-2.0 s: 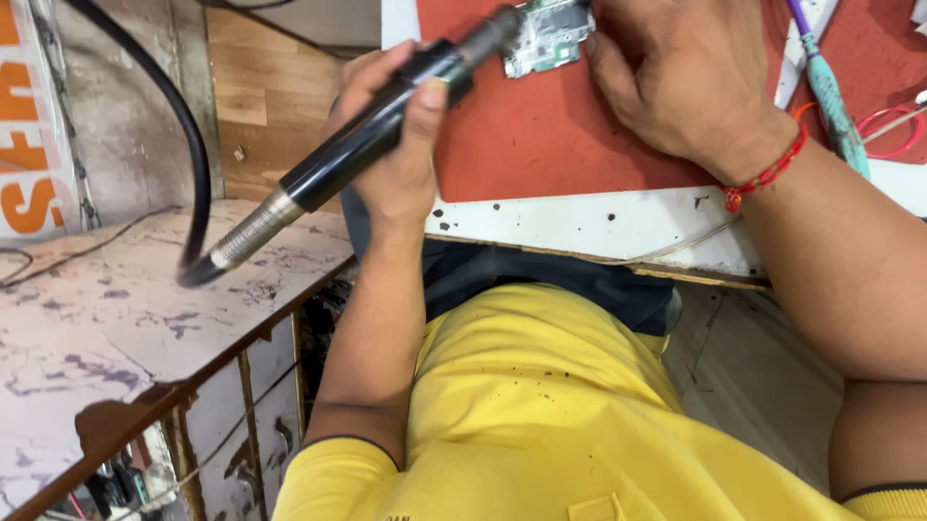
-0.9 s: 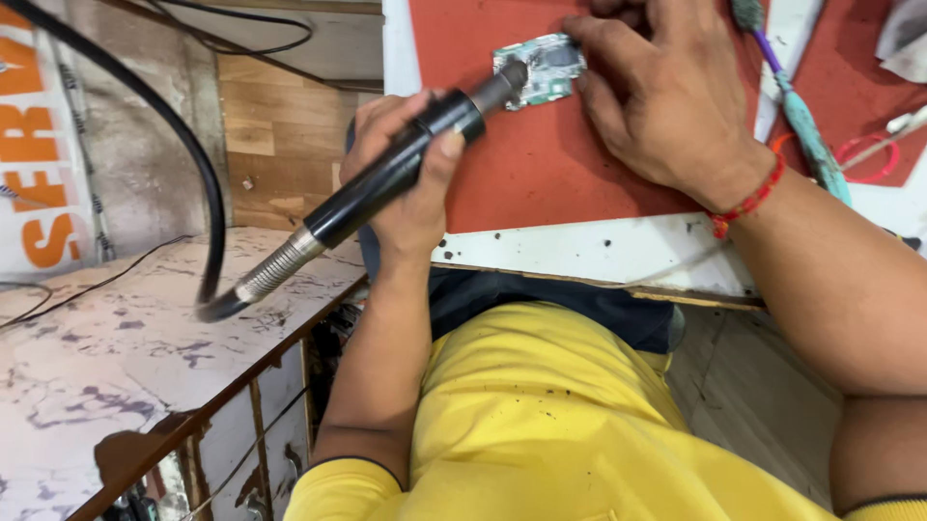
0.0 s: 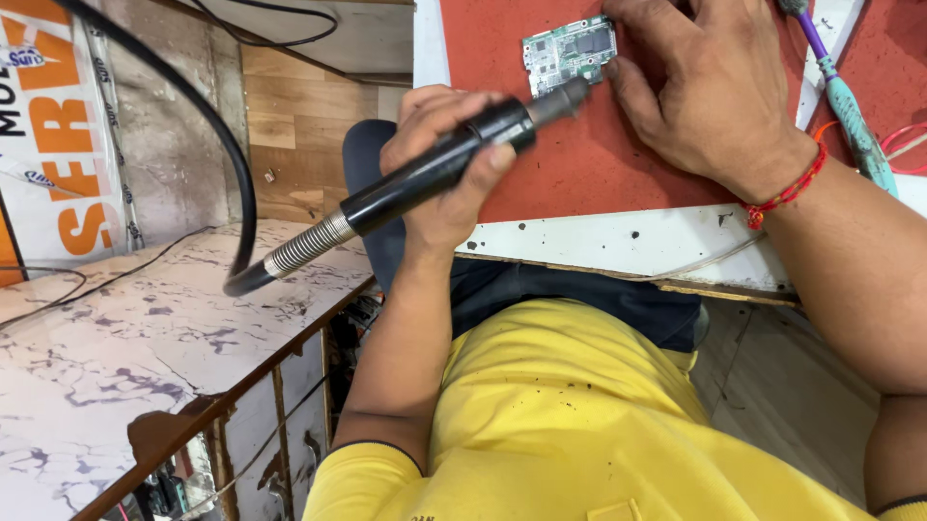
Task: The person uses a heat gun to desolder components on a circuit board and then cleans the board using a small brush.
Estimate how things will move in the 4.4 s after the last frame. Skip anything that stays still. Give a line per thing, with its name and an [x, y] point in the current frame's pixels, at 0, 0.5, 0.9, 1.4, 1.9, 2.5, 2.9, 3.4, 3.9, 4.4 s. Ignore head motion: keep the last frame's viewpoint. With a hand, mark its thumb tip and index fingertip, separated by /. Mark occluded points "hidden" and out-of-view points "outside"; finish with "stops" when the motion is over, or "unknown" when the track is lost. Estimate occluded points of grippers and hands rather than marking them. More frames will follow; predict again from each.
left hand: [505, 146]/[477, 94] [497, 136]/[469, 92] [500, 139]/[473, 97] [504, 141]/[478, 98] [518, 146]/[492, 101] [504, 141]/[477, 98] [511, 139]/[483, 95] [506, 139]/[483, 94] [496, 135]/[475, 96] [500, 128]/[475, 91]

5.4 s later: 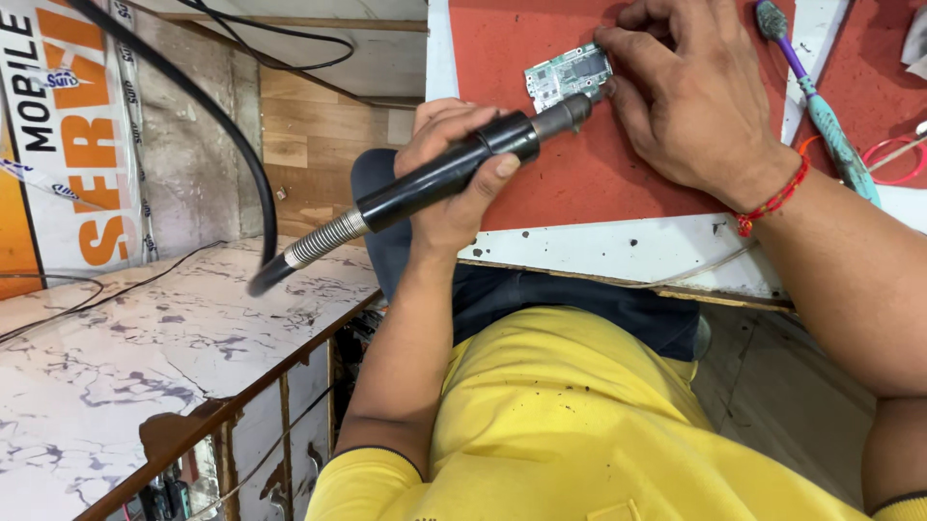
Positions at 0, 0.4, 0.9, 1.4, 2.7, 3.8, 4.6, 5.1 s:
black hot air gun with hose: [443, 172] [431, 160] [438, 165] [442, 168] [419, 155] [436, 165] [415, 153] [426, 154]
left hand: [508, 151]/[483, 109] [503, 133]/[478, 98] [508, 141]/[482, 101] [507, 147]/[483, 105] [501, 136]/[468, 94] [507, 143]/[477, 96] [484, 127]/[462, 89] [493, 126]/[466, 88]

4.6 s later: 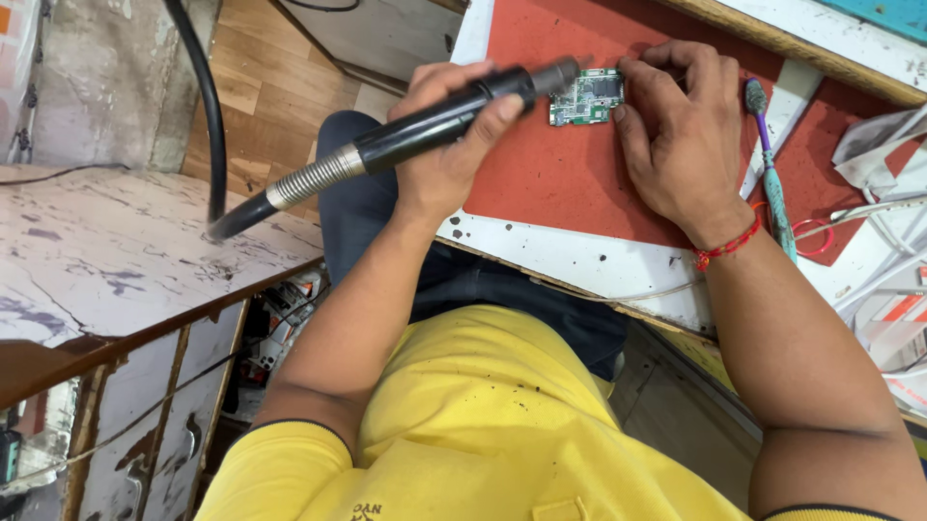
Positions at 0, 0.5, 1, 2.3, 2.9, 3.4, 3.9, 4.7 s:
black hot air gun with hose: [437, 123] [448, 128] [453, 138] [441, 123] [456, 142] [459, 143] [445, 140] [439, 130]
left hand: [522, 117]/[499, 76] [529, 118]/[502, 76] [532, 133]/[507, 89] [528, 125]/[498, 80] [532, 136]/[506, 89] [536, 137]/[510, 92] [528, 137]/[502, 95] [523, 122]/[501, 84]

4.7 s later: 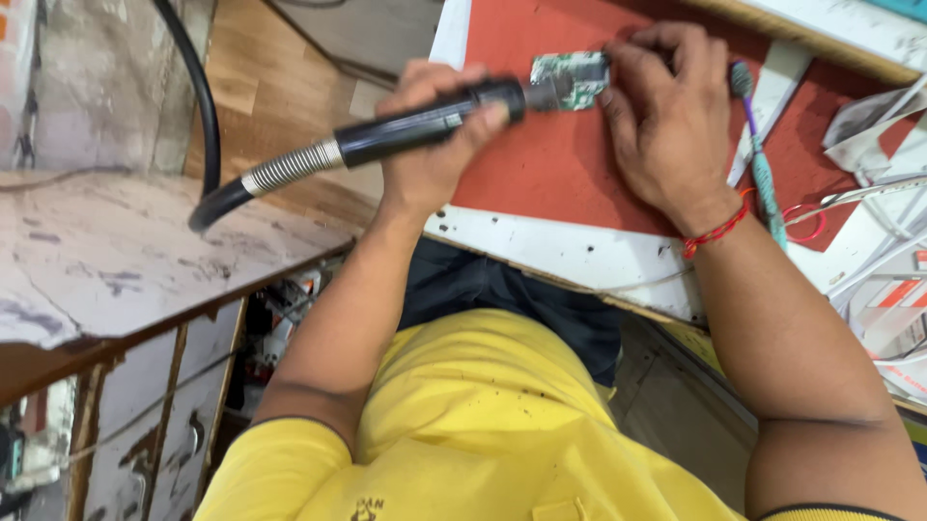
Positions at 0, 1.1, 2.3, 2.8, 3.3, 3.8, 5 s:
black hot air gun with hose: [424, 124] [438, 126] [448, 143] [456, 149] [492, 165] outside outside
left hand: [507, 114]/[485, 77] [514, 124]/[492, 84] [521, 122]/[497, 78] [536, 149]/[506, 98] [423, 190]/[441, 160] outside outside
right hand: [612, 100]/[610, 62] [615, 101]/[618, 55] [614, 97]/[618, 60] [589, 140]/[594, 67] [579, 161]/[563, 108] [571, 167]/[593, 108] [567, 172]/[578, 119]

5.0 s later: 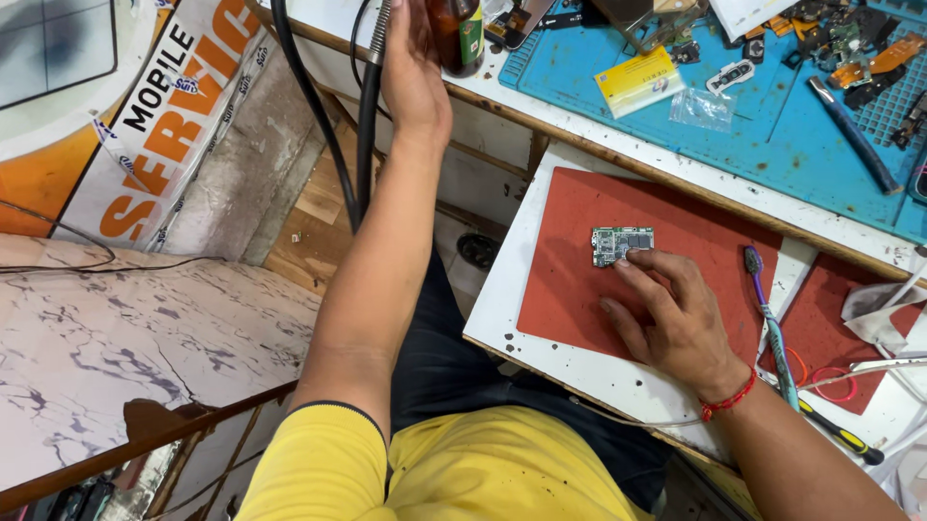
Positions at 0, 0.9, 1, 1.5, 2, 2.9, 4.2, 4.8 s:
black hot air gun with hose: [387, 12] [413, 13] [413, 13] hidden hidden hidden hidden hidden
small green circuit board: [621, 246] [621, 246] [621, 246] [621, 246] [631, 246] [624, 226] [617, 247] [616, 248]
purple and teal toothbrush: [769, 321] [769, 321] [769, 321] [769, 309] [763, 301] [641, 248] stops
left hand: [395, 13]/outside [510, 42]/[452, 1] [509, 60]/[444, 15] [580, 220]/[564, 187] [622, 274]/[621, 228] [605, 269]/[605, 242] [603, 277]/[589, 234] [604, 275]/[595, 215]
right hand: [608, 304]/[621, 267] [604, 311]/[614, 274] [603, 310]/[613, 272] [749, 287]/[749, 291] [767, 319]/[777, 304] [666, 303]/[640, 250] stops

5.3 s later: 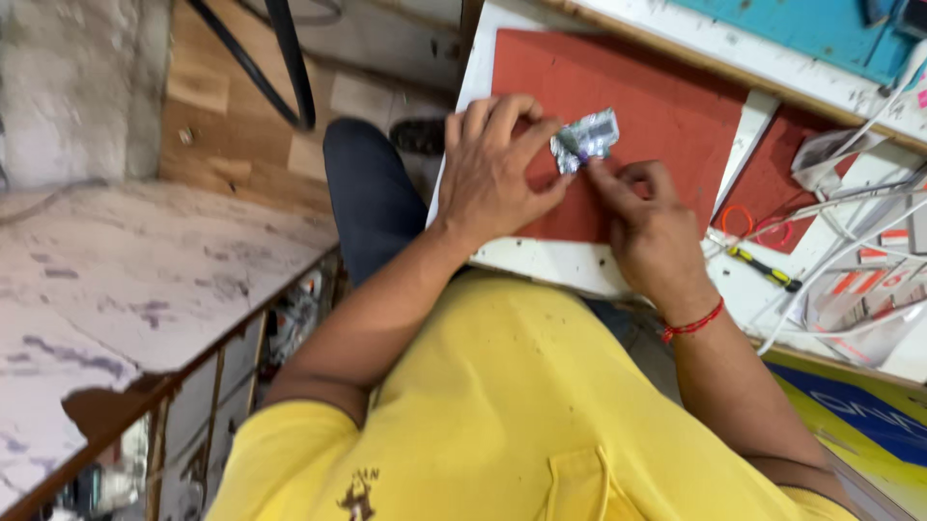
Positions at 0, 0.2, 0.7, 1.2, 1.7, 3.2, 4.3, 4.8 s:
purple and teal toothbrush: [588, 159] [603, 156] [608, 158] [605, 137] [587, 165] [578, 163] [624, 147] [577, 155]
left hand: [565, 185]/[560, 126] [568, 189]/[555, 135] [560, 188]/[556, 145] [561, 192]/[556, 146] [548, 157]/[552, 116] [556, 173]/[566, 101] [561, 181]/[556, 118] [558, 177]/[552, 102]
right hand: [626, 215]/[592, 164] [636, 214]/[609, 158] [634, 219]/[613, 167] [629, 202]/[615, 151] [632, 213]/[596, 166] [627, 206]/[587, 168] [632, 202]/[632, 153] [608, 216]/[585, 163]

